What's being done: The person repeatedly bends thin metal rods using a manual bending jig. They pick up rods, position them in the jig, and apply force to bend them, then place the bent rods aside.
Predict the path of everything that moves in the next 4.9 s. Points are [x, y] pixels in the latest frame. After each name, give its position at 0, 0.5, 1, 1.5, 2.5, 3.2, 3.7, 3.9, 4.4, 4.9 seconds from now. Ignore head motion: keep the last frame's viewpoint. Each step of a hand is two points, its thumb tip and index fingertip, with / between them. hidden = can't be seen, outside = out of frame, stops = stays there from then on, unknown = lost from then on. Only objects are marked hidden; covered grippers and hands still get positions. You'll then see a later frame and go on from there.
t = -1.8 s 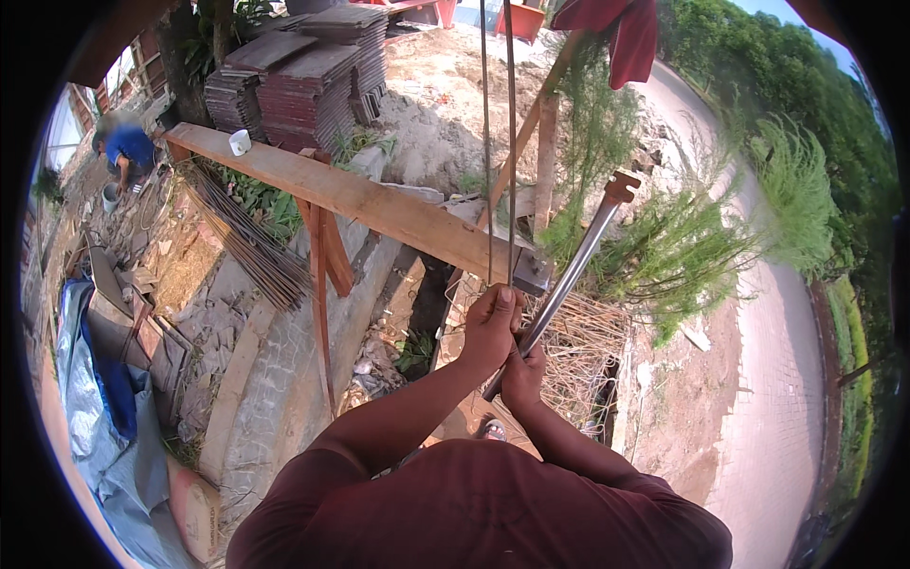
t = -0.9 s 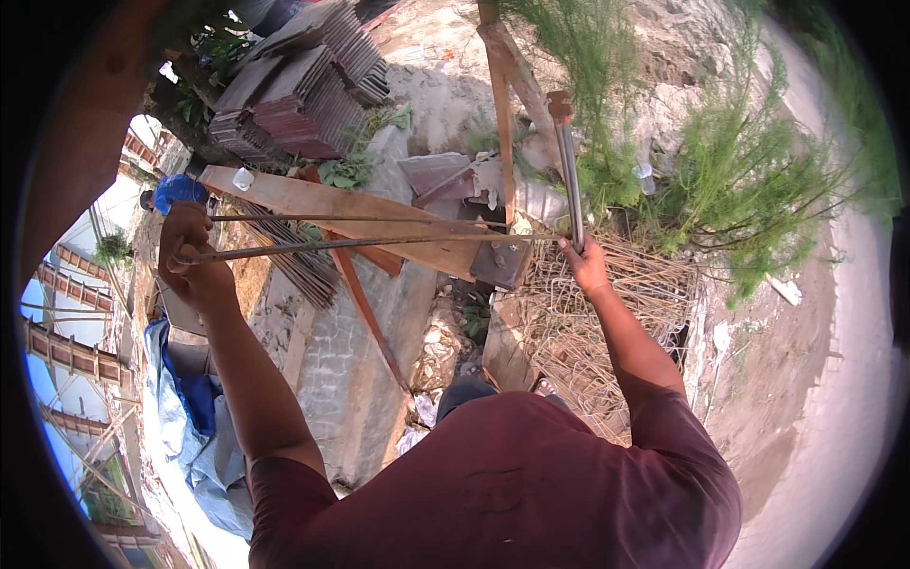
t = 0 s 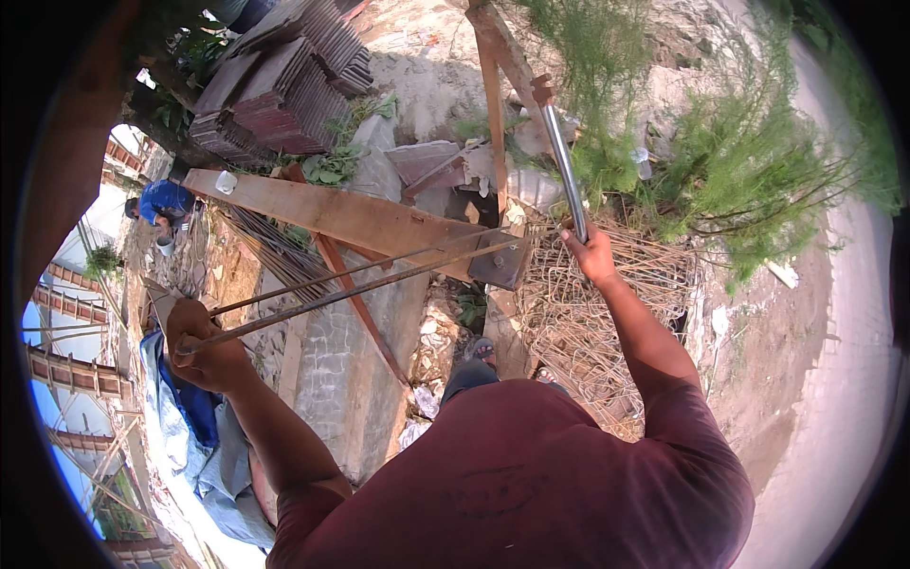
steel rebar bending wrench: [564, 165] [573, 183] [559, 223] [572, 223] [552, 222] [605, 265] [620, 253] [606, 233] [604, 230] [607, 238]
thin bent metal rod: [355, 284] [389, 260] [439, 270] [435, 269] [415, 267] [436, 270] [448, 279] stops
left hand: [171, 334]/[198, 326] [270, 209]/[274, 218] [338, 226]/[331, 228] [331, 238]/[335, 247] [334, 238]/[317, 226] [352, 215]/[336, 198] [340, 222]/[334, 202] [344, 226]/[333, 205] [346, 212]/[331, 199] [342, 218]/[331, 202]
right hand: [563, 234]/[569, 229] [585, 259]/[595, 266] [586, 291]/[600, 289] [587, 290]/[601, 292] [564, 288]/[579, 290] [651, 284]/[663, 287] [654, 217]/[664, 210] [623, 184]/[632, 178] [619, 178]/[623, 173] [626, 194]/[632, 191]

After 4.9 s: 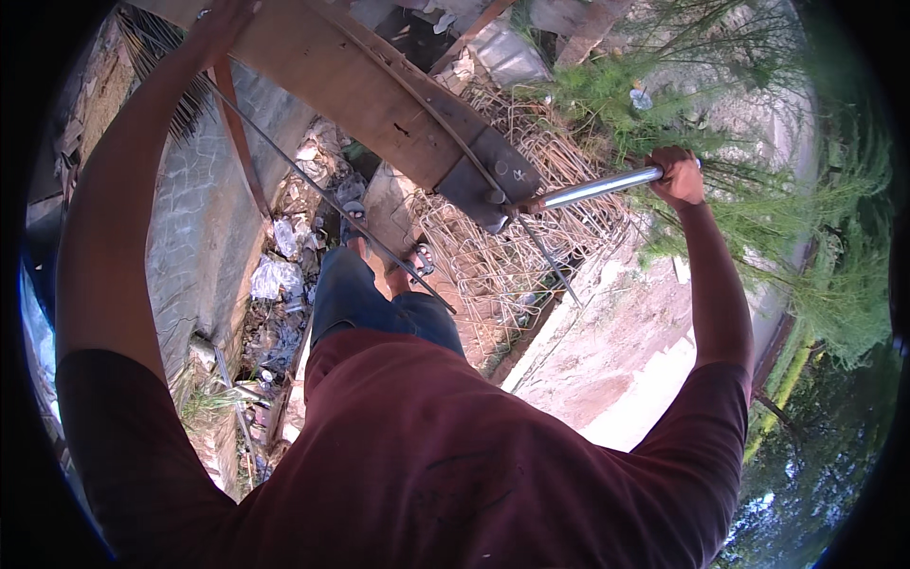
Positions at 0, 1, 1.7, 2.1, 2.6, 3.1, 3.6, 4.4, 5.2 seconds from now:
steel rebar bending wrench: [597, 188] [542, 280] [528, 304] [499, 316] [513, 291] [485, 211] [498, 234] [539, 237] [763, 269]
thin bent metal rod: [363, 139] [360, 112] [355, 126] [347, 134] [363, 109] [370, 101] [349, 94] [368, 90] [416, 18]
left hand: [250, 15]/outside [267, 4]/outside [260, 12]/outside [258, 16]/outside [269, 6]/outside [276, 5]/outside [193, 51]/[205, 49] [203, 34]/[218, 29] unknown
right hand: [649, 165]/[657, 167] [580, 343]/[582, 347] [560, 383]/[567, 398] [510, 385]/[513, 410] [520, 361]/[534, 371] [449, 304]/[456, 302] [445, 304]/[449, 308] [457, 295]/[459, 298] [629, 294]/[620, 299]

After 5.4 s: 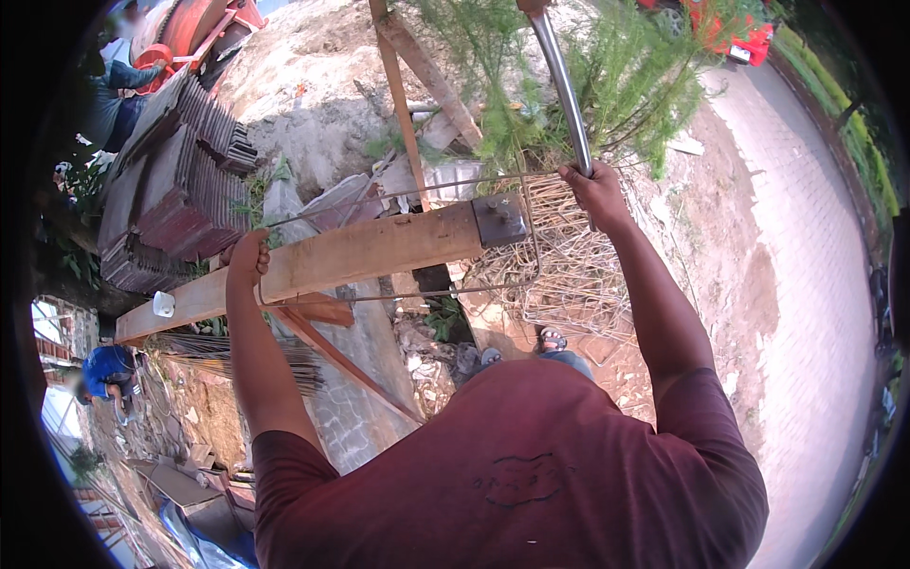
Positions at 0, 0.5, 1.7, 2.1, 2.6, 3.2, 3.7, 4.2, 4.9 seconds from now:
steel rebar bending wrench: [567, 100] [533, 157] [591, 294] [589, 292] [584, 301] [587, 286] [583, 232] [583, 206] [550, 159]
thin bent metal rod: [401, 245] [407, 263] [409, 258] [413, 257] [412, 258] [401, 258] [407, 270] [418, 279] [430, 274]
left hand: [260, 229]/[261, 240] [295, 255]/[292, 254] [501, 295]/[489, 284] [514, 291]/[498, 295] [515, 290]/[498, 294] [498, 284]/[487, 272] [361, 228]/[329, 229] [347, 234]/[320, 231] [350, 236]/[325, 233]
right hand: [561, 170]/[569, 180] [542, 210]/[552, 217] [628, 327]/[646, 328] [630, 311]/[649, 307] [623, 322]/[642, 320] [628, 312]/[645, 313] [623, 263]/[635, 277] [627, 196]/[632, 190] [550, 110]/[546, 111]

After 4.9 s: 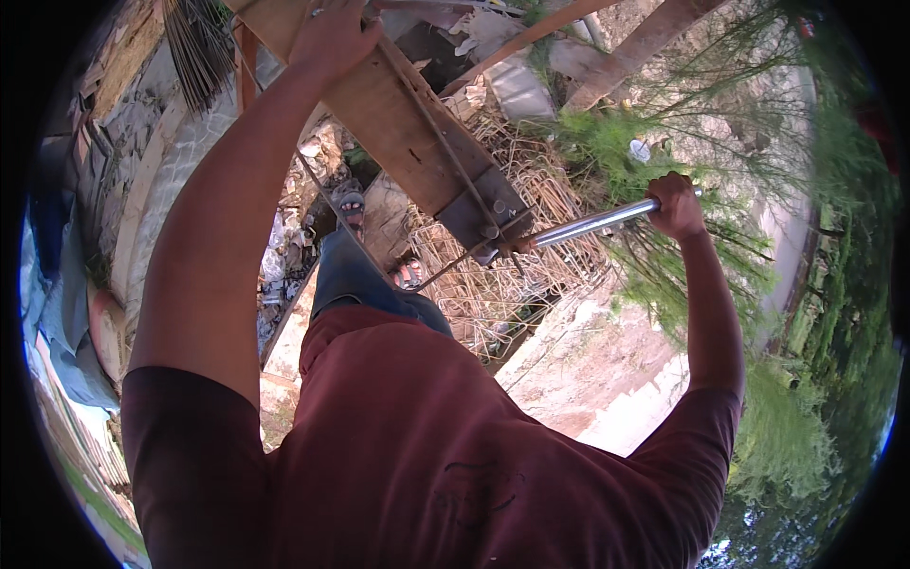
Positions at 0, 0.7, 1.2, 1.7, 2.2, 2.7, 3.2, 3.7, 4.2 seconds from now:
steel rebar bending wrench: [597, 222] [581, 231] [537, 308] [509, 327] [570, 310] [451, 375] [493, 319] [483, 324] [483, 336]
thin bent metal rod: [377, 149] [369, 152] [357, 131] [380, 118] [372, 124] [369, 219] [320, 190] [326, 202] [318, 202]
left hand: [366, 23]/outside [362, 31]/outside [364, 29]/outside [379, 30]/outside [357, 224]/[365, 201] [408, 176]/[416, 156] [370, 127]/[355, 138] stops
right hand: [659, 207]/[657, 203] [634, 225]/[639, 225] [570, 344]/[570, 347] [512, 378]/[516, 382] [518, 329]/[508, 339] [442, 402]/[448, 403] [475, 356]/[478, 359] [488, 372]/[495, 372] [486, 366]/[498, 361]

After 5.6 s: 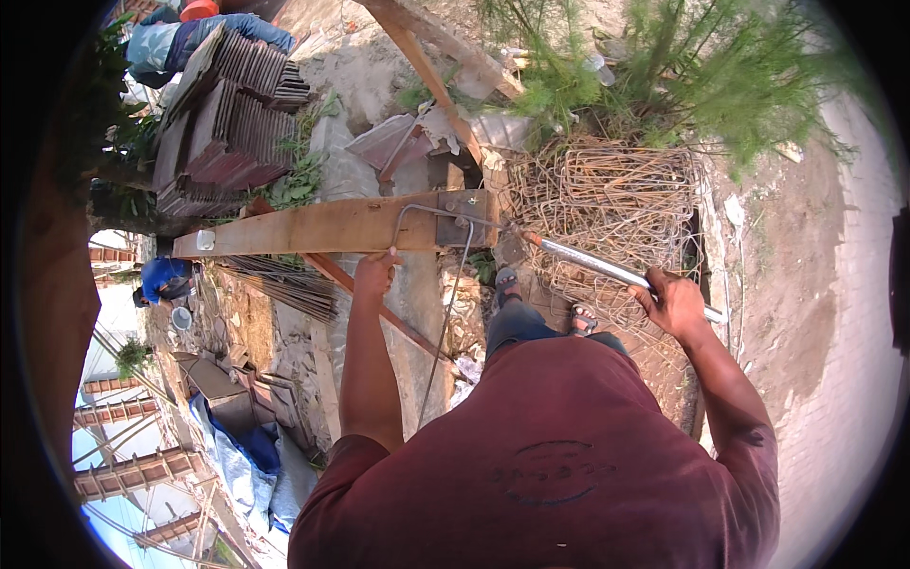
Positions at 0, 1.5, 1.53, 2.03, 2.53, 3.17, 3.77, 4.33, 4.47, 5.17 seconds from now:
steel rebar bending wrench: [614, 270] [568, 267] [569, 262] [588, 165] [560, 139] [555, 153] [571, 256] [595, 229] [601, 224] [537, 291]
thin bent metal rod: [412, 302] [413, 301] [415, 300] [427, 299] [427, 311] [415, 313] [426, 303] [445, 316] [445, 315] [436, 314]
left hand: [394, 249]/[400, 264] [395, 251]/[401, 267] [396, 251]/[402, 267] [404, 251]/[409, 267] [407, 251]/[412, 266] [395, 252]/[401, 268] [404, 233]/[409, 250] [423, 223]/[429, 239] [422, 223]/[430, 241] [418, 228]/[420, 244]
right hand: [634, 290]/[657, 287] [601, 290]/[618, 305] [602, 287]/[620, 301] [617, 154]/[612, 141] [575, 116]/[564, 110] [606, 103]/[604, 98] [627, 292]/[646, 307] [647, 270]/[683, 269] [656, 257]/[694, 256] [567, 352]/[602, 366]

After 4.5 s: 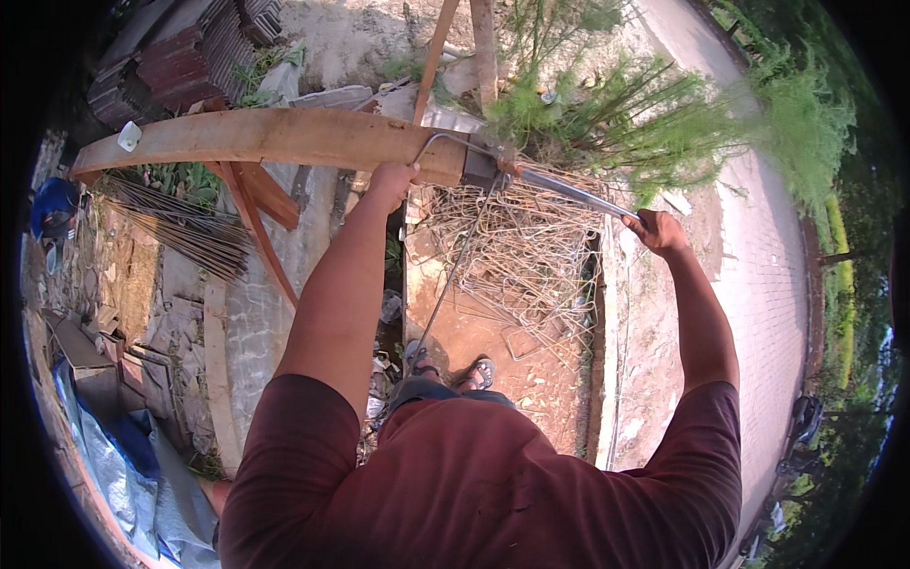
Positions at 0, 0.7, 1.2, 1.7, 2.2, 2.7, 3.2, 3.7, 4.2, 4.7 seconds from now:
steel rebar bending wrench: [580, 196] [541, 231] [611, 214] [598, 301] [585, 355] [596, 378] [552, 330] [448, 295] [407, 261] [374, 172]
thin bent metal rod: [412, 263] [406, 260] [415, 259] [421, 254] [502, 255] [544, 239] hidden hidden hidden hidden
left hand: [417, 164]/[416, 184] [412, 167]/[409, 183] [413, 162]/[410, 180] [441, 285]/[431, 285] [492, 276]/[489, 272] [516, 249]/[504, 232] [379, 359]/[363, 359] [402, 404]/[388, 404] [346, 343]/[333, 341] [343, 372]/[335, 373]
right hand: [626, 221]/[646, 227] [572, 279]/[588, 301] [614, 280]/[613, 301] [569, 431]/[574, 440] [583, 381]/[585, 395] [594, 392]/[597, 400] [569, 353]/[570, 346] [489, 313]/[497, 308] [453, 291]/[469, 284] [411, 244]/[420, 247]

